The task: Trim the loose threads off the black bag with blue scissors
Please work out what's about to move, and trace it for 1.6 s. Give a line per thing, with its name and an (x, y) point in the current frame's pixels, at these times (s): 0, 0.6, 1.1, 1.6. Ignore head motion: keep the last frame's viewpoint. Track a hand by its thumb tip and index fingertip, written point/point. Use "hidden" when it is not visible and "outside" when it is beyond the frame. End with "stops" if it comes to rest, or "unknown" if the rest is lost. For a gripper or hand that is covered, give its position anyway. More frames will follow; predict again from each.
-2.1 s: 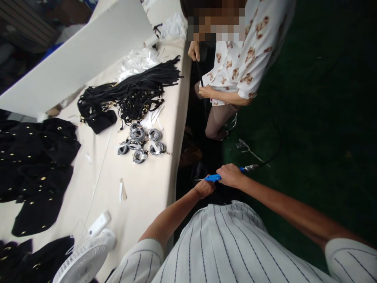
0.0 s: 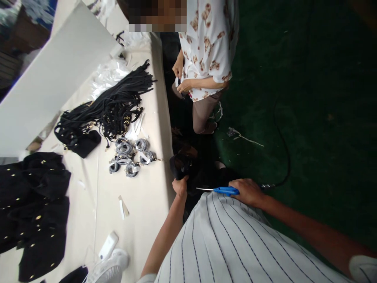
black bag with handles: (186, 170) (188, 171) (189, 172) (188, 178)
blue air blow gun with hose: (226, 190) (233, 189) (231, 184) (232, 170)
right hand: (232, 191)/(235, 191) (237, 187)/(240, 188) (235, 185)/(236, 185) (237, 176)/(237, 176)

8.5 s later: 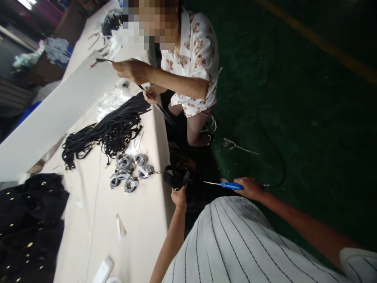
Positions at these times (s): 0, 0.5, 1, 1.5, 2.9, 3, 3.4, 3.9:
black bag with handles: (183, 178) (188, 179) (201, 198) (199, 205) (194, 200) (195, 198) (196, 199) (191, 194)
blue air blow gun with hose: (232, 186) (237, 191) (227, 184) (220, 192) (234, 185) (235, 185) (235, 178) (230, 195)
left hand: (184, 184)/(179, 187) (190, 188)/(185, 188) (208, 204)/(209, 204) (207, 209)/(208, 209) (199, 207)/(203, 207) (198, 208)/(202, 207) (191, 210)/(192, 203) (193, 206)/(187, 202)
right hand: (236, 188)/(236, 187) (244, 193)/(245, 192) (231, 187)/(233, 187) (225, 194)/(226, 193) (239, 187)/(242, 189) (239, 187)/(242, 188) (241, 182)/(244, 183) (236, 198)/(236, 198)

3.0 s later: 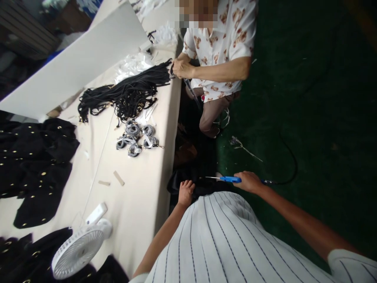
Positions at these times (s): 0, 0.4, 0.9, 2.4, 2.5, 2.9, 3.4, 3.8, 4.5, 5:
black bag with handles: (191, 180) (191, 181) (188, 175) (183, 174) (182, 173) (184, 175) (182, 169) (187, 163) (191, 173) (193, 180)
blue air blow gun with hose: (232, 179) (235, 173) (225, 186) (228, 187) (229, 185) (232, 177) (222, 190) (229, 189) (239, 184) (239, 184)
left hand: (191, 189)/(195, 189) (184, 189)/(187, 183) (186, 186)/(182, 181) (185, 183)/(180, 180) (183, 183)/(177, 179) (187, 185)/(181, 181) (185, 176)/(179, 172) (192, 169)/(186, 166) (194, 182)/(189, 175) (190, 189)/(188, 183)
right hand: (235, 182)/(238, 184) (239, 177)/(242, 179) (230, 190)/(231, 190) (232, 190)/(234, 191) (233, 188)/(234, 188) (234, 183)/(235, 183) (227, 192)/(229, 193) (232, 193)/(234, 193) (243, 188)/(245, 189) (243, 188)/(245, 189)

